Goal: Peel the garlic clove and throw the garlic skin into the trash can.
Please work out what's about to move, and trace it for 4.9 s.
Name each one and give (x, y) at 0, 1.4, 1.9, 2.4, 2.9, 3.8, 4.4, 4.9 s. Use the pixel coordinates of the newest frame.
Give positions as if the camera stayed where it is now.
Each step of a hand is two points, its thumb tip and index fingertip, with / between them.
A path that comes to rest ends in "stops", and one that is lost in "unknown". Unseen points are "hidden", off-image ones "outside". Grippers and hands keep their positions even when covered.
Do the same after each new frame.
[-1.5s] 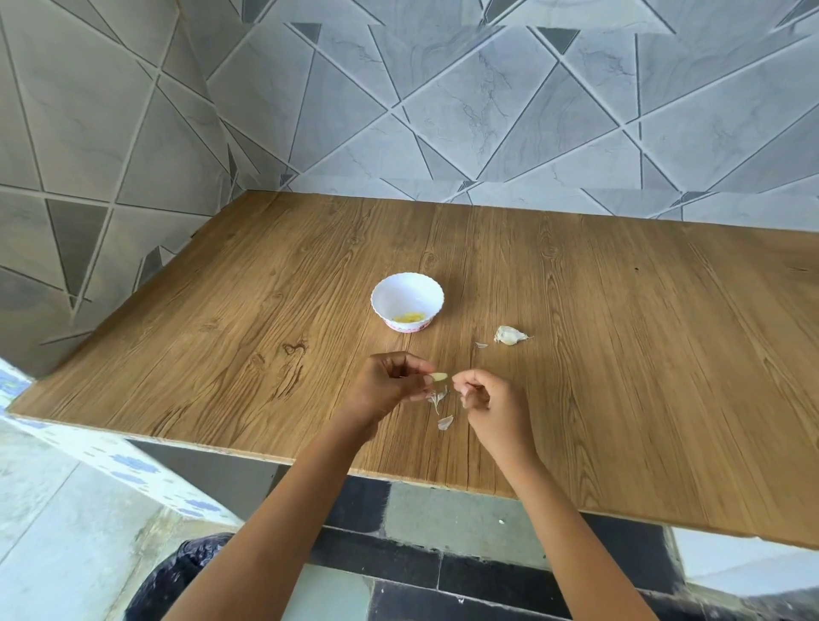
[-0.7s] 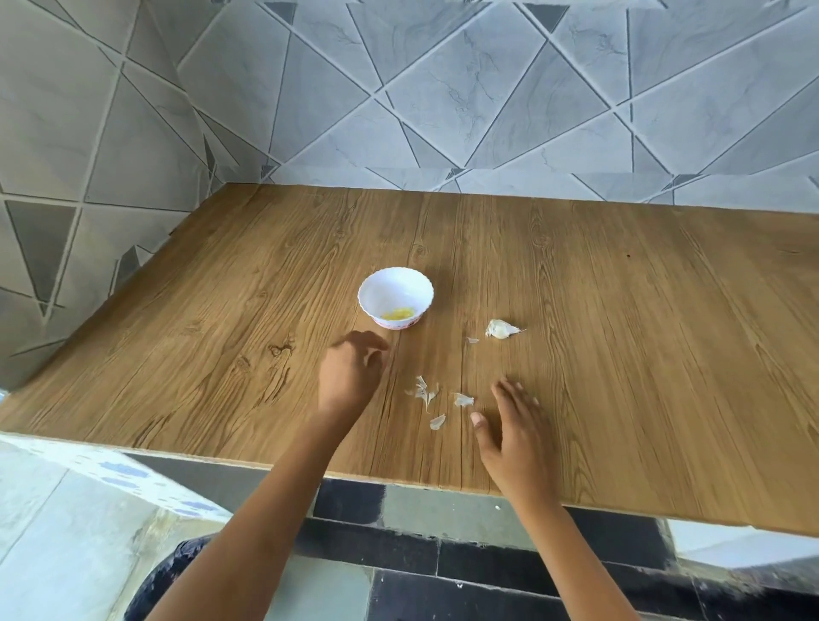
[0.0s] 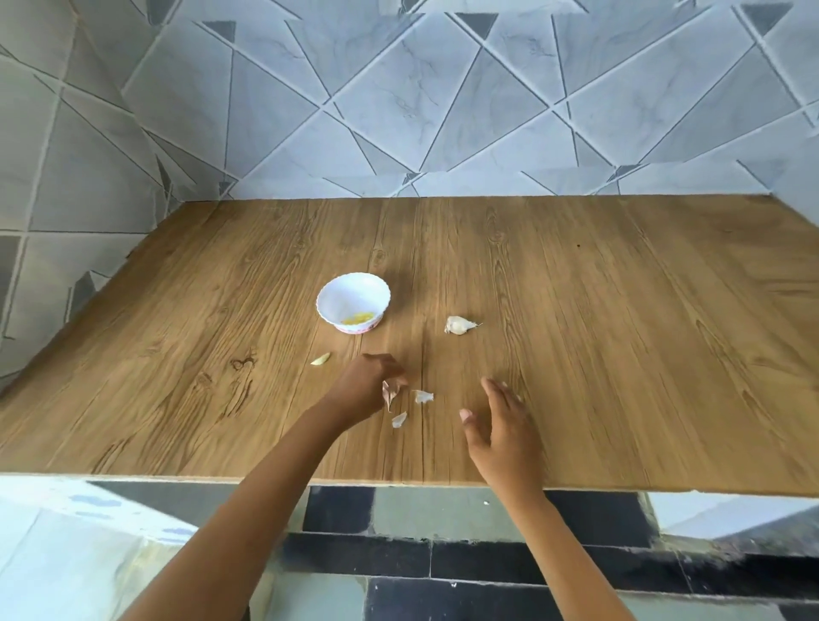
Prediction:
papery garlic skins: (399, 401) (461, 393) (463, 395) (467, 402) (449, 395) (117, 554) (83, 604) hidden
left hand: (379, 384)/(403, 380) (443, 369)/(465, 377) (373, 351)/(390, 353) (364, 372)/(363, 376) (433, 375)/(433, 372) outside outside outside
right hand: (463, 404)/(481, 381) (446, 371)/(458, 370) (456, 360)/(431, 358) (459, 369)/(433, 366) (443, 364)/(426, 362) (93, 532)/(39, 569) (78, 588)/(39, 613) (163, 583)/(170, 599)

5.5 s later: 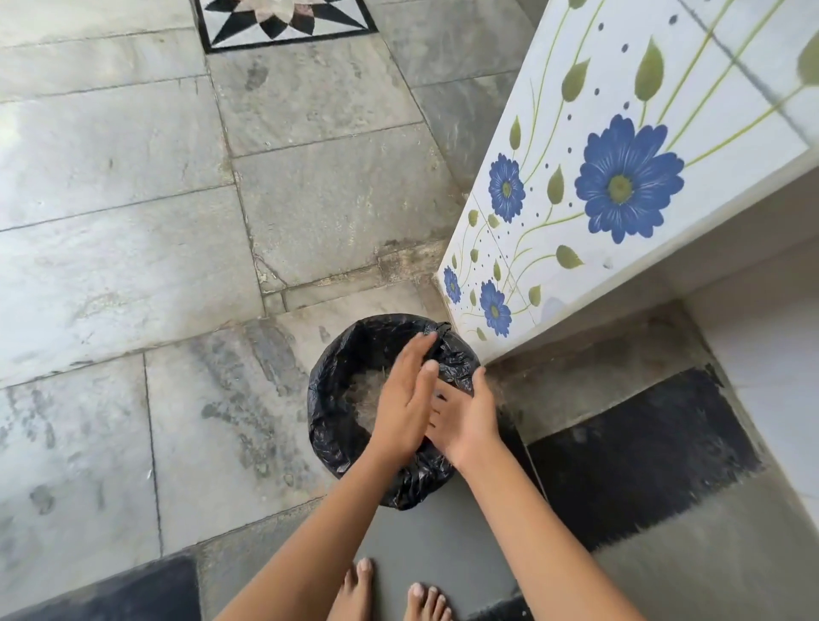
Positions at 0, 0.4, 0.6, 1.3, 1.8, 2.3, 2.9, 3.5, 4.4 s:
left hand: (432, 363)/(437, 343) (422, 381)/(410, 349) (446, 352)/(419, 292) unknown
right hand: (474, 362)/(420, 376) (478, 352)/(455, 356) (540, 361)/(539, 322) unknown

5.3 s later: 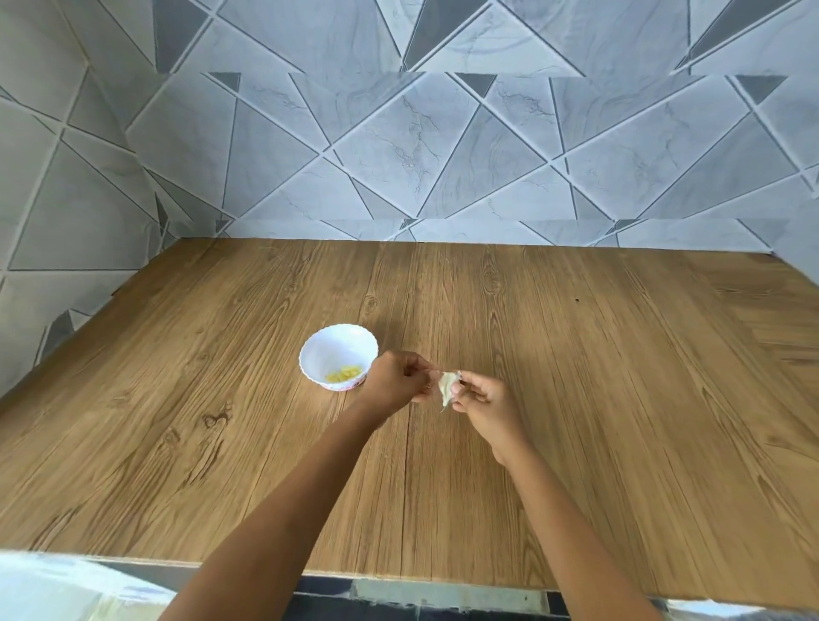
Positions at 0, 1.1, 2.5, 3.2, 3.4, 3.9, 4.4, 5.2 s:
small garlic clove: (431, 375) (386, 464) (387, 443) (393, 447) (392, 449) (394, 438) (393, 442) (384, 442)
left hand: (433, 375)/(431, 377) (387, 458)/(389, 460) (389, 443)/(386, 445) (388, 440)/(383, 440) (387, 441)/(389, 441) (383, 433)/(384, 438) (384, 440)/(386, 443) (377, 441)/(382, 438)
right hand: (452, 385)/(452, 369) (424, 456)/(436, 436) (392, 439)/(390, 447) (393, 444)/(393, 450) (394, 448)/(395, 452) (400, 444)/(395, 449) (396, 441)/(395, 453) (385, 444)/(383, 436)

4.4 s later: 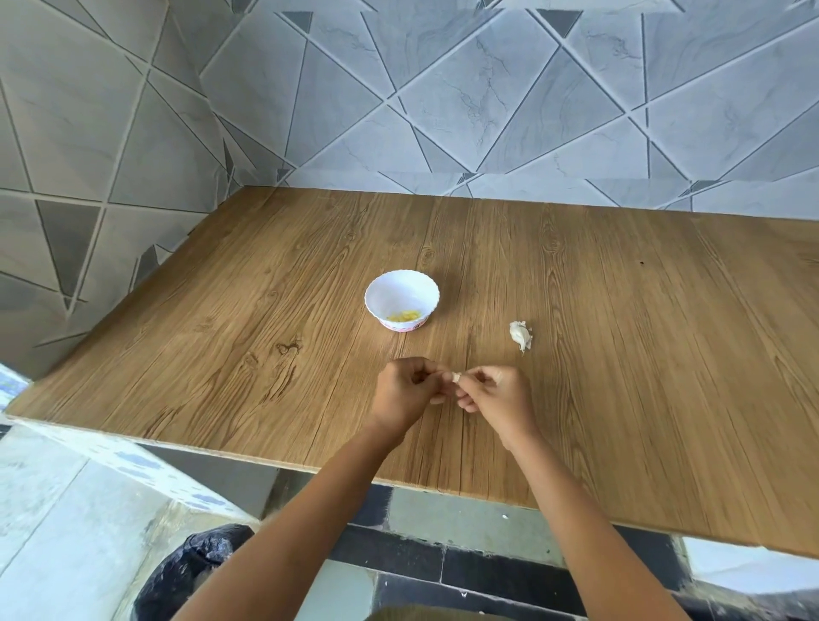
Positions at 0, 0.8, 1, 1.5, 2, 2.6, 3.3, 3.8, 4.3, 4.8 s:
small garlic clove: (454, 378) (447, 376) (447, 376) (448, 374) (461, 376) (457, 374) (443, 368) (376, 352) stops
small garlic skin scraps: hidden hidden hidden hidden (437, 383) (454, 404) (454, 404) (454, 404) (454, 404) (464, 401)
left hand: (446, 376)/(447, 378) (440, 375)/(444, 373) (442, 372)/(445, 374) (441, 370)/(445, 378) (425, 374)/(427, 384) (454, 373)/(455, 369) (445, 367)/(438, 361) (370, 356)/(372, 350) (423, 379)/(441, 369) (465, 394)/(489, 389)
right hand: (456, 377)/(456, 388) (449, 378)/(447, 371) (450, 380)/(448, 369) (451, 380)/(445, 369) (461, 368)/(454, 367) (459, 370)/(459, 368) (463, 374)/(456, 369) (464, 405)/(471, 389) (490, 414)/(504, 394) (500, 414)/(514, 384)

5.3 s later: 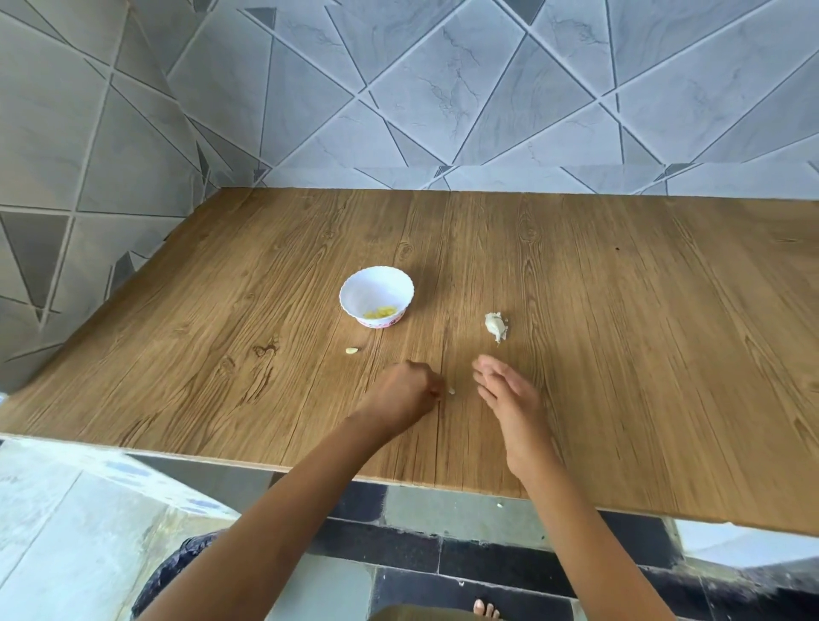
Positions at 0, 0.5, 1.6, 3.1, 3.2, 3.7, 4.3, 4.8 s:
small garlic skin scraps: (449, 392) (476, 390) (484, 391) (484, 404) (480, 403) (430, 388) (125, 533) (58, 572)
left hand: (427, 391)/(437, 393) (460, 370)/(484, 372) (478, 372)/(483, 367) (428, 357)/(418, 365) (441, 359)/(443, 361) (363, 371)/(363, 358) outside outside
right hand: (482, 368)/(474, 356) (477, 356)/(460, 344) (481, 357)/(471, 353) (486, 365)/(459, 355) (484, 362)/(459, 354) (426, 349)/(398, 347) (98, 506)/(53, 531) (56, 550)/(7, 571)

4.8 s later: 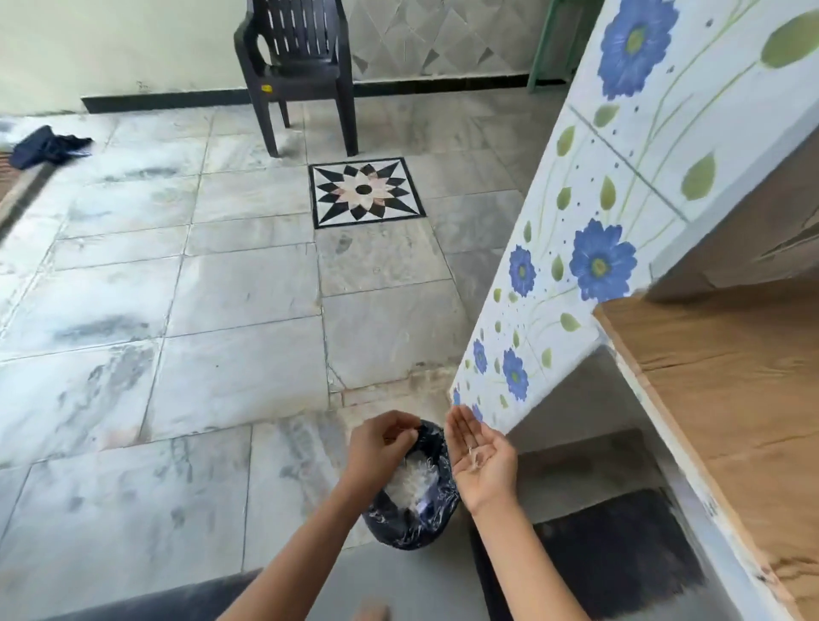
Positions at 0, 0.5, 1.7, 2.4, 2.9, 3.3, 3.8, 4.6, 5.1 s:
small garlic skin scraps: (473, 458) (448, 469) hidden hidden hidden hidden hidden hidden hidden
left hand: (408, 431)/(418, 423) (415, 452)/(422, 446) (425, 462)/(428, 443) (427, 453)/(429, 450) (406, 443)/(415, 438) (425, 472)/(428, 454) (415, 444)/(407, 421) outside outside
right hand: (476, 425)/(458, 410) (448, 452)/(436, 445) (456, 445)/(430, 461) (454, 450)/(424, 451) (452, 455)/(423, 458) (446, 452)/(415, 462) (447, 459)/(459, 446) unknown

